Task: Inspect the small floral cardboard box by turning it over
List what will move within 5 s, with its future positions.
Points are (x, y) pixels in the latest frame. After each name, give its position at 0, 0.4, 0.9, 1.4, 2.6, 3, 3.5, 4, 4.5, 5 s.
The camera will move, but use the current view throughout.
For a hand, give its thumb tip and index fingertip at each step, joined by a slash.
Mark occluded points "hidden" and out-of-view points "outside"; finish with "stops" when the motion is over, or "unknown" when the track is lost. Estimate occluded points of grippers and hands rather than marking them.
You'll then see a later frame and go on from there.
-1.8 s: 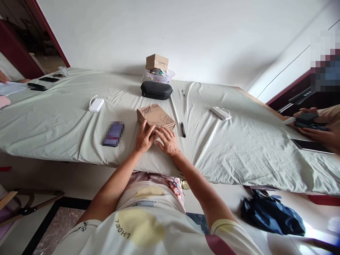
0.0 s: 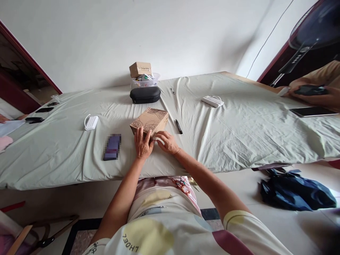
small floral cardboard box: (150, 123) (151, 122) (153, 125) (153, 125) (155, 127) (156, 127) (156, 126) (156, 126) (156, 124) (155, 123)
left hand: (154, 139)/(148, 130) (151, 138)/(149, 132) (143, 138)/(144, 132) (142, 138)/(137, 127) (138, 138)/(135, 132) (141, 137)/(140, 131) (160, 137)/(159, 126) (157, 133)/(160, 124) (141, 138)/(141, 135) (140, 138)/(139, 133)
right hand: (157, 141)/(153, 136) (154, 141)/(149, 133) (170, 130)/(169, 120) (169, 134)/(171, 119) (176, 126)/(178, 121) (174, 127)/(173, 124) (172, 127)/(171, 121) (172, 127)/(171, 121) (169, 130)/(173, 118) (168, 134)/(168, 129)

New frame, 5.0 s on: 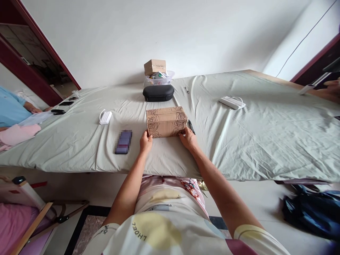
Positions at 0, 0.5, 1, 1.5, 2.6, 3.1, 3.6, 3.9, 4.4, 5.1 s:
small floral cardboard box: (167, 122) (165, 120) (166, 126) (166, 125) (161, 124) (160, 122) (163, 123) stops
left hand: (150, 136)/(150, 131) (146, 131)/(147, 132) (151, 134)/(148, 128) (159, 137)/(161, 129) (151, 138)/(147, 135) (149, 134)/(143, 130) (146, 136)/(141, 129) (146, 134)/(143, 130) (149, 135)/(146, 132) (155, 133)/(152, 124)
right hand: (179, 134)/(180, 130) (182, 129)/(184, 122) (185, 127)/(183, 124) (176, 132)/(171, 126) (177, 138)/(178, 137) (177, 133)/(179, 133) (184, 128)/(183, 130) (182, 128)/(182, 129) (175, 134)/(181, 134) (178, 131)/(180, 122)

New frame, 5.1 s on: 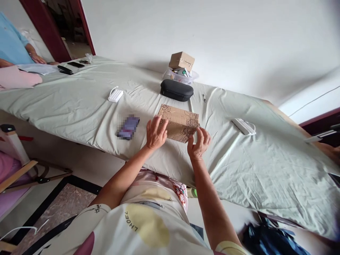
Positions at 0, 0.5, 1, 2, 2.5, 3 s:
left hand: (165, 130)/(165, 120) (169, 129)/(174, 121) (160, 123)/(159, 115) (158, 128)/(155, 123) (160, 127)/(161, 122) (172, 137)/(177, 130)
right hand: (190, 136)/(195, 128) (178, 134)/(180, 124) (188, 137)/(194, 126) (188, 139)/(191, 133) (195, 137)/(194, 135) (179, 138)/(176, 130)

